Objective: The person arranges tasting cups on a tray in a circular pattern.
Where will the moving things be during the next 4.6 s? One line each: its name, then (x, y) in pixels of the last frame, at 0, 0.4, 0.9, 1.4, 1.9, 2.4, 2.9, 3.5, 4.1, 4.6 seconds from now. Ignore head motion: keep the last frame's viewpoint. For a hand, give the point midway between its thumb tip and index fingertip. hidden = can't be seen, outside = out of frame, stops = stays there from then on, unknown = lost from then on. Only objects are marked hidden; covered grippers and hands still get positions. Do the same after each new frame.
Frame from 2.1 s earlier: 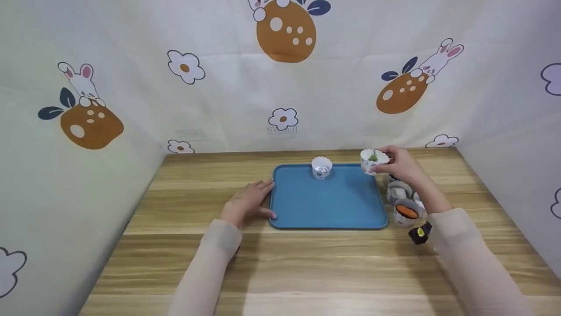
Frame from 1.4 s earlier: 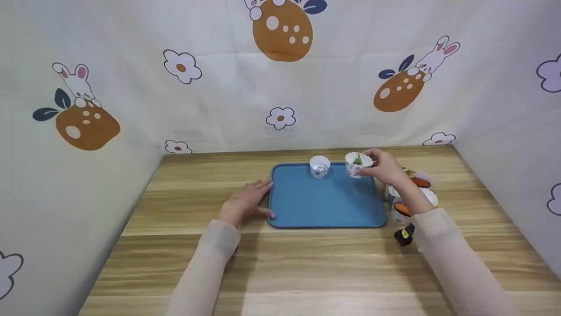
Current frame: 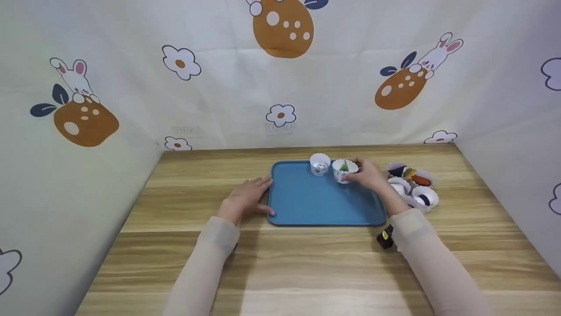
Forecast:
right hand: (342, 172) (340, 174) (339, 176) (339, 174) (343, 172) (347, 171) (351, 170) (361, 171) (369, 171) (377, 172)

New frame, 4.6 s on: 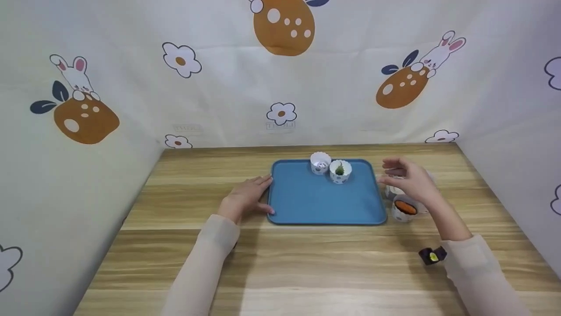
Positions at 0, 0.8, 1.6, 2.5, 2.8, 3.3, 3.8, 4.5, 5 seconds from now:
right hand: (378, 172) (395, 176) (410, 179) (428, 182) (433, 186) (434, 194) (426, 201) (420, 203) (421, 203)

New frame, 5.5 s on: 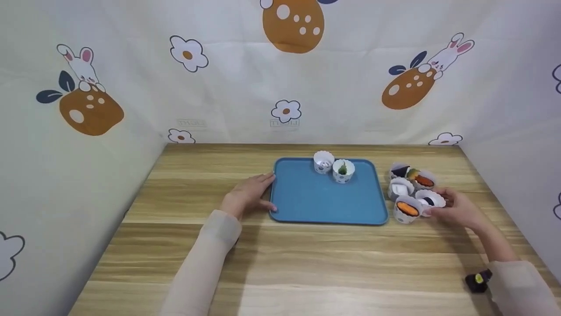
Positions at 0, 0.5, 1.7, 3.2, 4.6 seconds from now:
white paper cup with seaweed-banded white sushi: (430, 203) (432, 203) (434, 192) (406, 180) (371, 180)
right hand: (424, 205) (428, 205) (431, 194) (402, 183) (367, 183)

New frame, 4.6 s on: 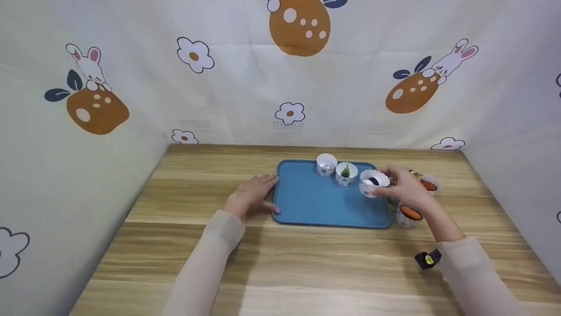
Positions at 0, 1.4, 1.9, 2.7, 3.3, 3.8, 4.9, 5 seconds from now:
white paper cup with seaweed-banded white sushi: (374, 183) (355, 191) stops
right hand: (370, 186) (353, 193) (353, 192) (354, 188) (362, 184) (373, 182) (404, 190) (408, 192)

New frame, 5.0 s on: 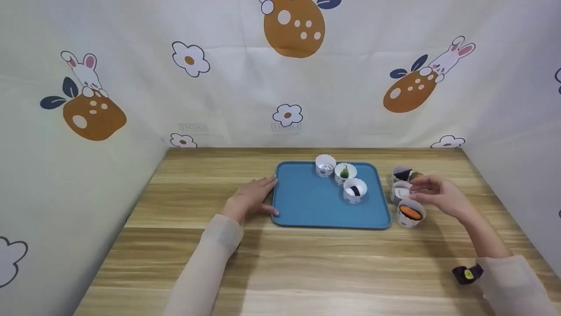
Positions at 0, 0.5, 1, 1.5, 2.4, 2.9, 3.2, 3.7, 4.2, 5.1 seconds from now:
white paper cup with orange roe sushi: (410, 213) (410, 213) (410, 213) (410, 213) (411, 214) (410, 215) (411, 215) (415, 210) (405, 204) (374, 207)
right hand: (408, 192) (417, 200) (416, 205) (412, 208) (406, 215) (406, 216) (407, 215) (410, 208) (401, 204) (370, 205)

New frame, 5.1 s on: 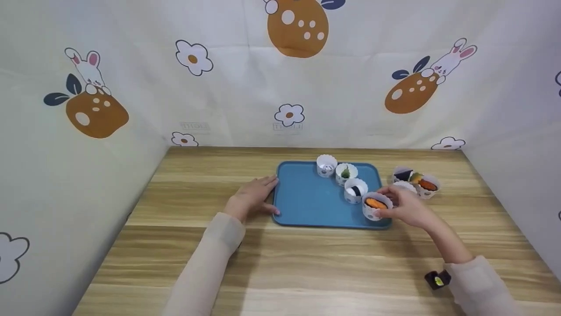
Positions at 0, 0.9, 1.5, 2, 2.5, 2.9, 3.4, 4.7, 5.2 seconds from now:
white paper cup with orange roe sushi: (376, 206) (367, 212) (362, 211) stops
right hand: (371, 205) (362, 213) (357, 212) (355, 212) (357, 212) (363, 211) (372, 207) (411, 188) (425, 174)

